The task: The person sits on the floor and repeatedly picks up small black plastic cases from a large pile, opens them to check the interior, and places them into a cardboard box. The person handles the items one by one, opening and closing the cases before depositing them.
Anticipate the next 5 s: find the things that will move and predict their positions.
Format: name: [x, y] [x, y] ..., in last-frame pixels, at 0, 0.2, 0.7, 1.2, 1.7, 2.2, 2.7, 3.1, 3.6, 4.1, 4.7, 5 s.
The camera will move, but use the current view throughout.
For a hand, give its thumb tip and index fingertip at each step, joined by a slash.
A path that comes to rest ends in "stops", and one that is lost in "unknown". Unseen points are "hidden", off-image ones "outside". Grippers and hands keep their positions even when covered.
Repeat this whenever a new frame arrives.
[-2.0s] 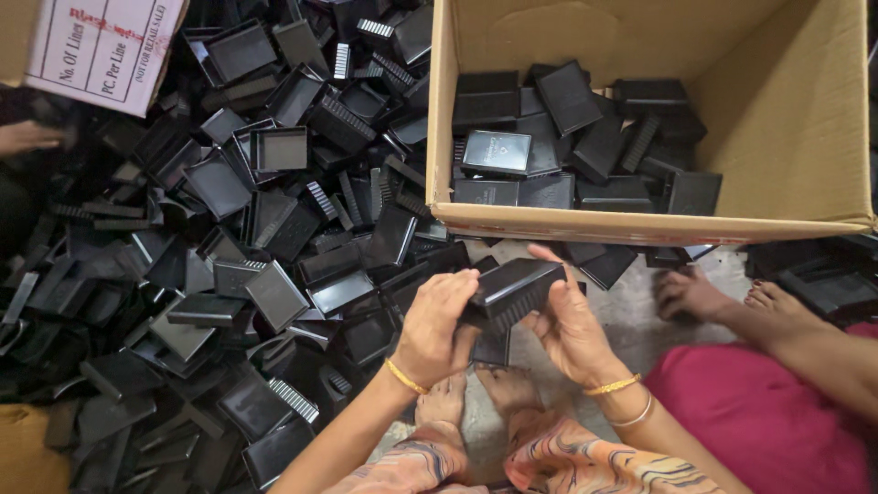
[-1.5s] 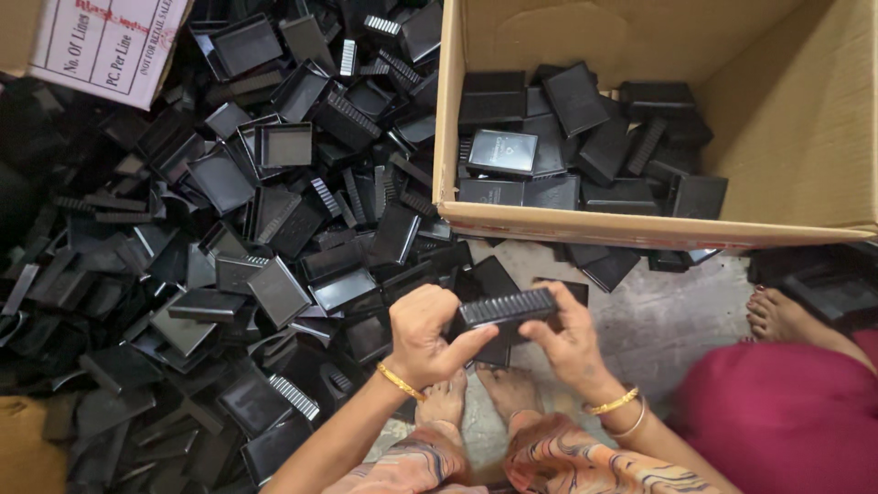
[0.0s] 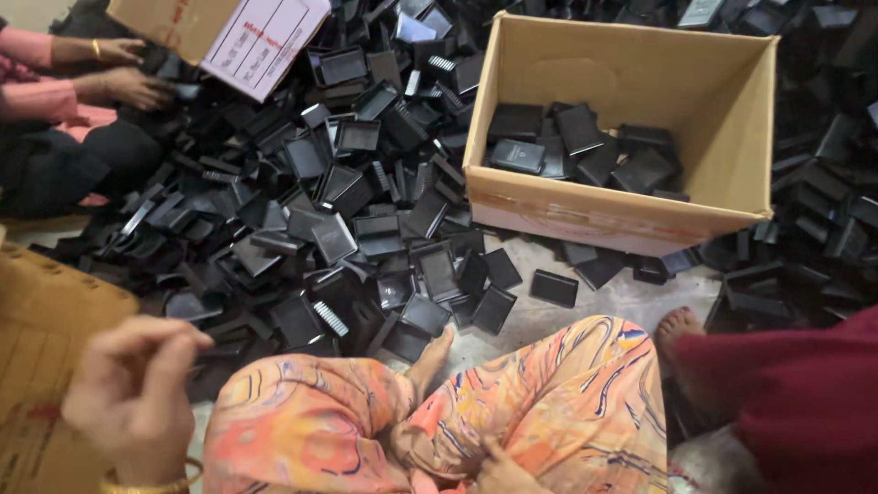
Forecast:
black plastic case: hidden hidden hidden hidden hidden hidden [498, 355] [494, 321] [509, 319] [513, 318] [635, 243] [619, 144]
left hand: [190, 339]/[183, 333] [258, 418]/[252, 408] [403, 475]/[402, 450] [394, 393]/[390, 378] [411, 293]/[414, 277] [429, 361]/[456, 338] [465, 328]/[468, 276] [495, 323]/[474, 291] [508, 325]/[502, 297] [510, 335]/[519, 305] [492, 259]/[492, 228] [467, 341]/[468, 319]
right hand: [567, 352]/[573, 340] [639, 252]/[651, 245] [441, 450]/[439, 456] [681, 300]/[685, 300] [489, 424]/[473, 391] [502, 349]/[475, 319] [509, 373]/[512, 319] [518, 343]/[524, 296] [526, 336]/[543, 286] [538, 335]/[555, 284] [619, 246]/[627, 233] [535, 302]/[529, 279]

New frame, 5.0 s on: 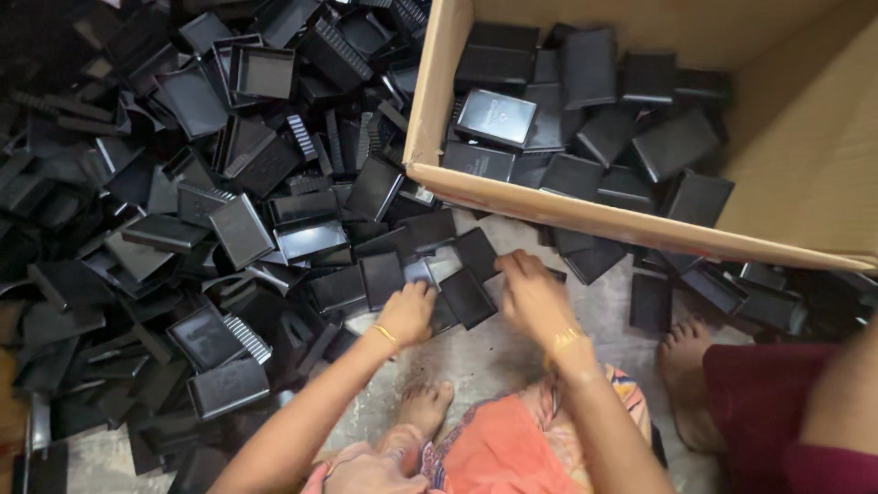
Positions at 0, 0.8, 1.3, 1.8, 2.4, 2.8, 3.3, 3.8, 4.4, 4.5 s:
black plastic case: [546, 279] [494, 303] [500, 306] [495, 308] [484, 304] [485, 308] [488, 305] [650, 103] [641, 64] [641, 64]
left hand: [436, 312]/[438, 287] [318, 216]/[312, 189] [262, 230]/[257, 195] [366, 270]/[356, 222] [479, 341]/[481, 276] [480, 358]/[505, 299] [480, 355]/[494, 287] [368, 239]/[361, 217] [372, 305]/[373, 282] [370, 293]/[370, 282]
right hand: [515, 284]/[510, 256] [492, 327]/[526, 282] [495, 327]/[525, 284] [486, 335]/[517, 275] [488, 345]/[503, 270] [491, 350]/[509, 273] [506, 327]/[529, 266] [629, 216]/[718, 186] [457, 327]/[462, 306] [452, 315]/[461, 295]

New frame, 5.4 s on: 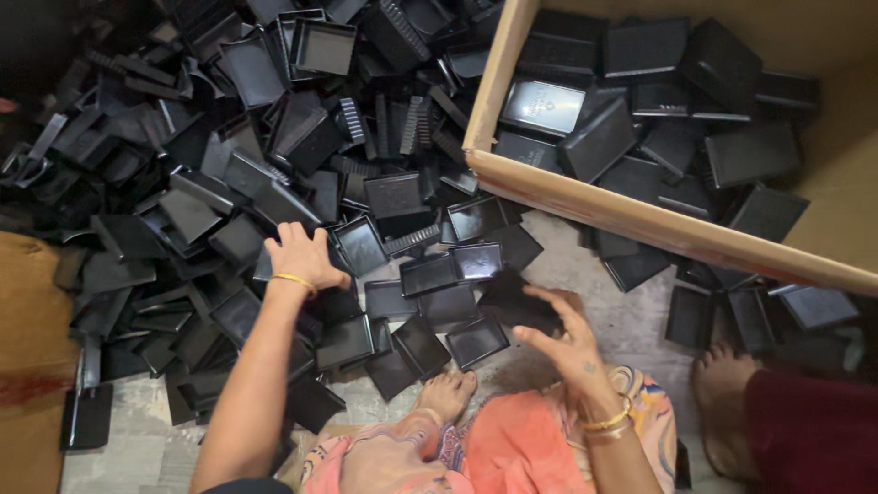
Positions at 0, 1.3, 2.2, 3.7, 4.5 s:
black plastic case: [519, 305] [529, 299] [825, 76] stops
black plastic case: hidden hidden [441, 283] [477, 310] [510, 297]
left hand: [344, 281]/[323, 241] [479, 321]/[514, 292] [377, 267]/[364, 261] [481, 344]/[486, 277] [470, 312]/[474, 272]
right hand: [517, 332]/[530, 290] [538, 319]/[558, 262] [452, 305]/[445, 286] [477, 349]/[488, 280] [529, 297]/[536, 273]

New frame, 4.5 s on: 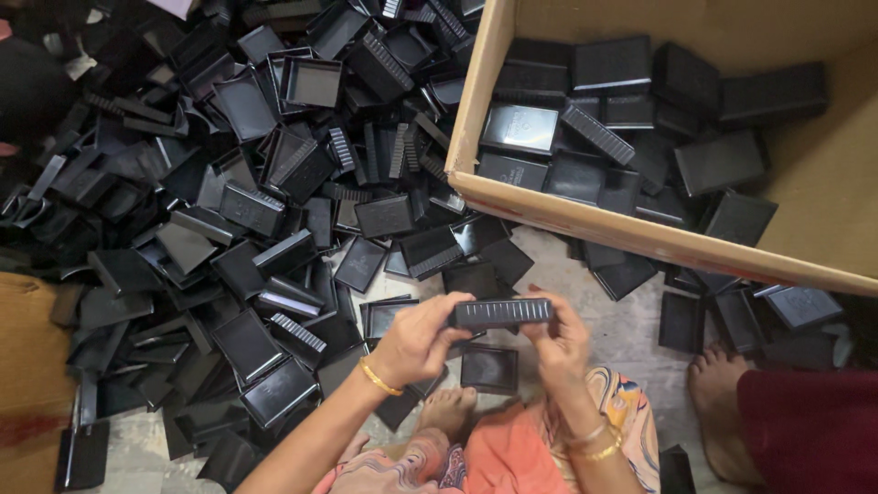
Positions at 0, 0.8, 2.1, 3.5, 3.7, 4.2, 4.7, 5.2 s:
black plastic case: [502, 313] [696, 68] stops
black plastic case: hidden [469, 287] [512, 294] [653, 132] stops
black plastic case: hidden hidden hidden [475, 304] [478, 297] [524, 264] [716, 103] [716, 103]
black plastic case: hidden hidden hidden hidden hidden [526, 313] [511, 293] [502, 282]
left hand: [463, 329]/[465, 290] [409, 330]/[407, 281] [473, 324]/[484, 284] [463, 338]/[477, 292] [471, 337]/[486, 290] [450, 303]/[447, 261] [458, 342]/[479, 309] [435, 307]/[419, 275]
right hand: [520, 311]/[525, 288] [475, 338]/[461, 290] [532, 308]/[547, 265] [493, 336]/[515, 264] [501, 330]/[519, 268] [593, 295]/[588, 258] [500, 296]/[502, 277] [511, 284]/[517, 269]

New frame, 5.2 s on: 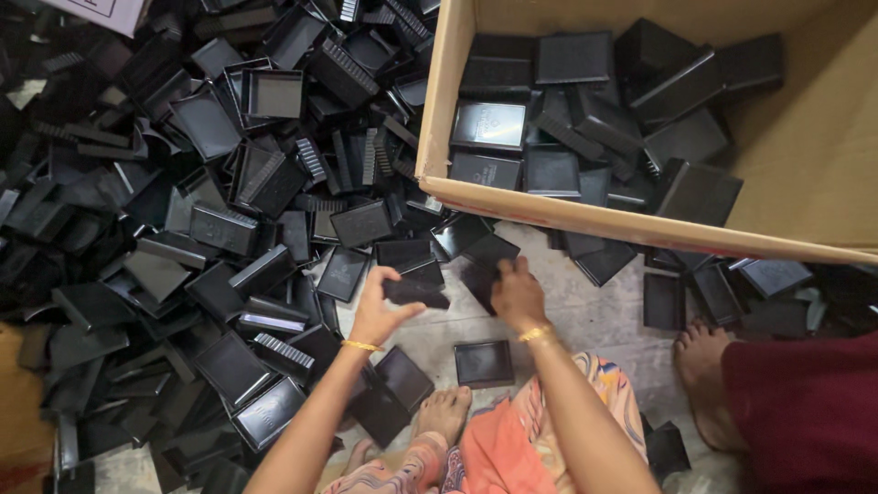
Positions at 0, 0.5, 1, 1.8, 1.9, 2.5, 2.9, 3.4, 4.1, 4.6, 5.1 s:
black plastic case: [486, 279] [498, 283] [508, 289] [527, 53] [496, 8] [493, 34] stops
black plastic case: [700, 195] [700, 195] [700, 195] [700, 195] [703, 192] [655, 167] [694, 172] [740, 212] stops
black plastic case: [484, 364] [484, 364] [484, 364] [484, 364] [484, 364] [484, 364] [484, 364] [473, 362] [453, 307] [467, 305] [508, 290]
left hand: [421, 310]/[402, 279] [501, 333]/[464, 274] [511, 356]/[499, 285] [462, 205]/[446, 147] [473, 220]/[461, 170] [507, 292]/[499, 245] [486, 270]/[467, 223] [366, 275]/[346, 257] [426, 334]/[425, 294] [457, 348]/[464, 302] [436, 313]/[436, 272]
right hand: [495, 280]/[499, 264] [537, 284]/[508, 253] [562, 269]/[517, 242] [704, 156]/[732, 133] [685, 150]/[712, 109] [679, 186]/[685, 145] [686, 217]/[756, 176] [486, 363]/[462, 321] [484, 332]/[483, 273] [494, 325]/[501, 262] [585, 291]/[597, 274]

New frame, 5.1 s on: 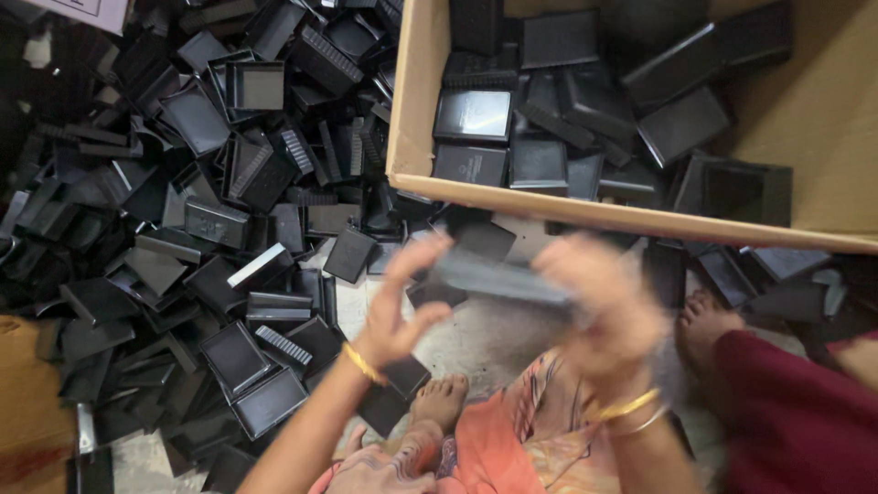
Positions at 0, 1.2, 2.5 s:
black plastic case: [505, 280] [601, 46] [601, 46]
black plastic case: hidden [509, 273] [443, 313]
left hand: [433, 304]/[431, 263] [416, 288]/[402, 271] [441, 335]/[444, 299]
right hand: [581, 281]/[592, 264] [504, 288]/[526, 232] [453, 340]/[449, 279]

